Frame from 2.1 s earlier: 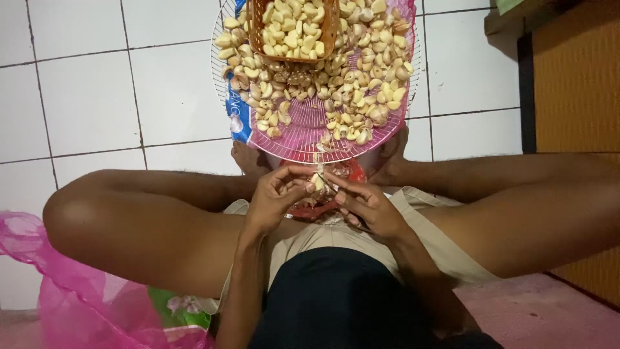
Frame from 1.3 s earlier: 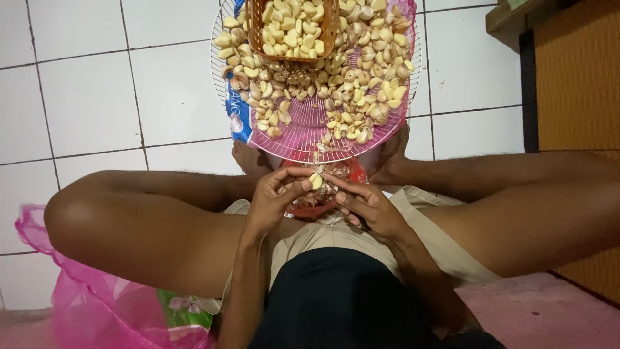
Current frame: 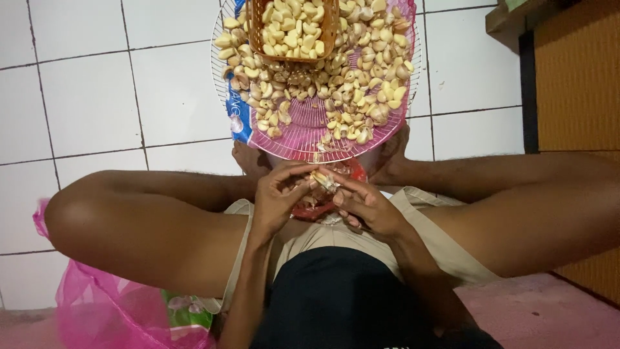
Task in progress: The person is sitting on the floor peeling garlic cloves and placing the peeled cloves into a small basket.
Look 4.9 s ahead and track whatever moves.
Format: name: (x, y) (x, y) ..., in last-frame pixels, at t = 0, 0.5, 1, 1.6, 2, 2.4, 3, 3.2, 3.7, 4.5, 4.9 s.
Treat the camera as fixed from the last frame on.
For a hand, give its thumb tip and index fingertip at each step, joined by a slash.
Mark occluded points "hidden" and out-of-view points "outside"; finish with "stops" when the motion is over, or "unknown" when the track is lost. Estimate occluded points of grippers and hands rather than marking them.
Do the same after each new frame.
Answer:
small dark paring knife: (335, 187) (331, 183) (335, 178) (337, 171) (341, 168) (330, 179) (331, 180) (330, 178) (336, 182) (330, 189) (334, 187)
garlic clove: (318, 178) (314, 176) (312, 170) (304, 161) (297, 163) (307, 167) (310, 168) (302, 161) hidden hidden hidden
left hand: (318, 186)/(315, 166) (317, 183)/(310, 161) (308, 174)/(304, 171) (305, 163)/(303, 153) (302, 166)/(298, 159) (313, 173)/(308, 166) (315, 179)/(305, 172) (302, 169)/(298, 157) (291, 54)/(276, 22) (331, 133)/(330, 122) (322, 147)/(313, 134)
right hand: (338, 199)/(326, 172) (341, 193)/(327, 170) (343, 189)/(332, 165) (341, 182)/(334, 158) (335, 174)/(333, 145) (330, 193)/(319, 162) (335, 185)/(323, 164) (339, 186)/(325, 162) (333, 187)/(321, 165) (335, 194)/(328, 187) (339, 194)/(327, 181)

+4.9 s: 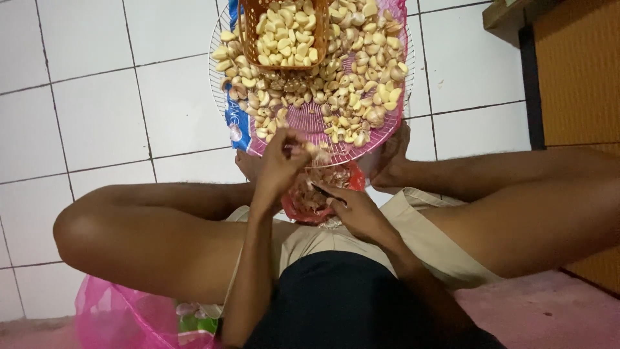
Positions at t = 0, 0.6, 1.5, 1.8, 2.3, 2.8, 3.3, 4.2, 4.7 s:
garlic clove: (311, 149) (305, 193) (309, 195) (320, 204) (307, 186) (305, 185) (303, 187) (302, 188) (308, 189)
left hand: (314, 157)/(305, 144) (310, 200)/(300, 189) (310, 201)/(304, 189) (322, 207)/(319, 190) (301, 192)/(302, 177) (299, 193)/(301, 178) (306, 195)/(300, 182) (309, 195)/(297, 180) (308, 194)/(301, 183)

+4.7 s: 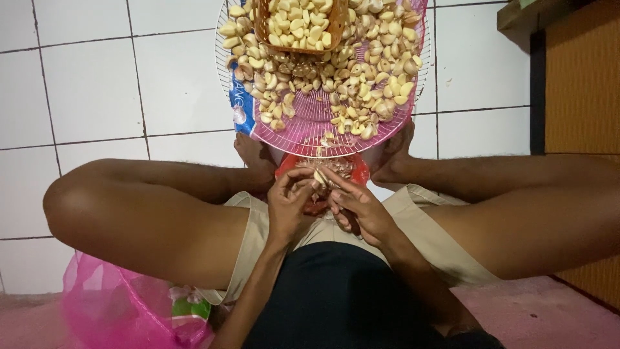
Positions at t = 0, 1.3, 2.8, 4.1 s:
left hand: (318, 182)/(312, 171) (316, 182)/(310, 168) (312, 184)/(311, 173) (295, 101)/(297, 82)
right hand: (335, 193)/(325, 168) (339, 190)/(328, 171) (338, 194)/(326, 175) (339, 191)/(333, 177)

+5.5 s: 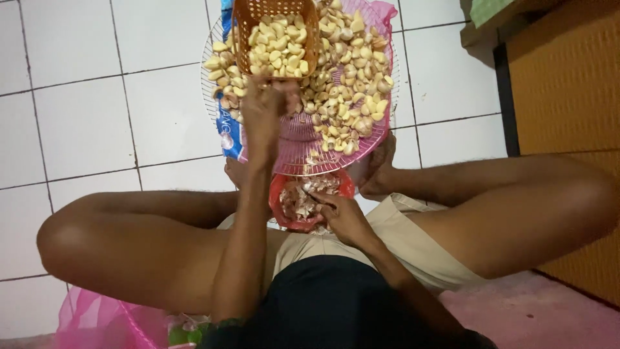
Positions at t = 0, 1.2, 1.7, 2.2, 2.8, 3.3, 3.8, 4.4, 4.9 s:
small dark paring knife: (318, 198) (329, 191) (311, 198) (310, 200) (319, 198) (317, 204) (318, 204) (321, 200) (324, 190)
garlic clove: hidden (308, 154) (296, 196) (296, 199) (299, 193) (299, 196) (298, 195) (298, 194) (298, 182)
left hand: (282, 84)/(272, 69) (309, 160)/(308, 151) (298, 200)/(298, 193) (297, 203)/(297, 198) (301, 200)/(301, 181) (302, 201)/(297, 191) (299, 198)/(296, 187) (301, 196)/(299, 185) (301, 189)/(302, 174)
right hand: (323, 210)/(310, 193) (331, 201)/(322, 183) (318, 210)/(310, 188) (315, 212)/(305, 193) (322, 207)/(313, 188) (322, 215)/(308, 193) (323, 211)/(310, 192) (326, 206)/(313, 191) (334, 197)/(321, 178)

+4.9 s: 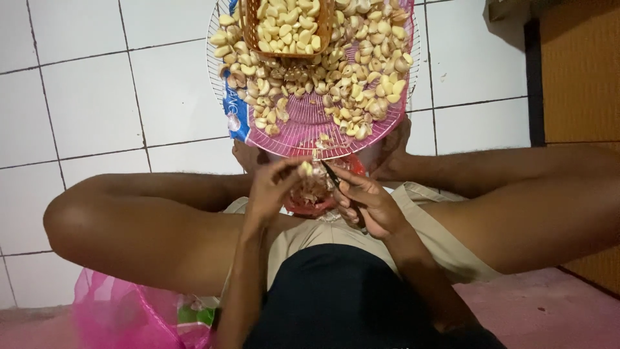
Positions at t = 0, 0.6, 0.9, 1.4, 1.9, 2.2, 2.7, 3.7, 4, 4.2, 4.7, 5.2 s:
plump garlic clove: (362, 132) (362, 132) (362, 132) (363, 130) (324, 151) (306, 169) (309, 172) (314, 172) (315, 172) (314, 178) (311, 177) (308, 172)
left hand: (310, 176)/(311, 160) (297, 89)/(295, 77) (337, 122)/(340, 111) (357, 140)/(356, 130) (316, 157)/(321, 140) (306, 175)/(301, 153) (309, 183)/(307, 163) (321, 178)/(314, 163) (322, 177)/(315, 163) (315, 182)/(311, 169) (309, 184)/(312, 166) (304, 181)/(305, 165)
right hand: (344, 185)/(330, 164) (337, 188)/(326, 170) (334, 189)/(326, 173) (333, 196)/(332, 199) (331, 195)/(326, 180) (333, 184)/(325, 165) (328, 192)/(321, 165) (327, 183)/(325, 163) (330, 182)/(326, 165) (336, 182)/(323, 168) (339, 180)/(331, 162) (332, 187)/(326, 166)

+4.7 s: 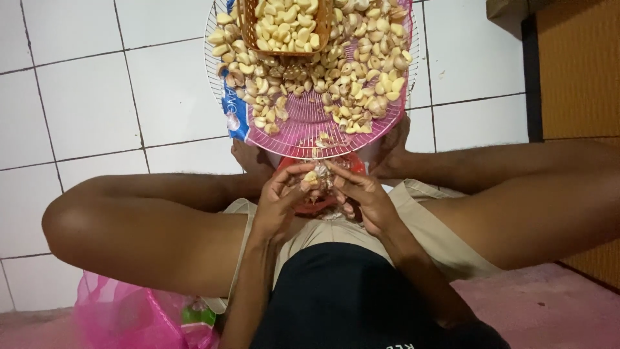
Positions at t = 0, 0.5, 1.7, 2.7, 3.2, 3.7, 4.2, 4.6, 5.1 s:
left hand: (308, 185)/(311, 167) (303, 182)/(303, 166) (308, 181)/(311, 166) (308, 182)/(303, 168) (308, 180)/(307, 167) (296, 180)/(301, 166) (297, 176)/(307, 160) (311, 184)/(305, 157) (305, 180)/(302, 169)
right hand: (338, 180)/(330, 162) (332, 188)/(325, 166) (334, 183)/(326, 164) (325, 196)/(318, 170) (334, 184)/(325, 163) (339, 181)/(331, 160) (330, 195)/(319, 171) (328, 196)/(319, 171) (329, 188)/(319, 166)

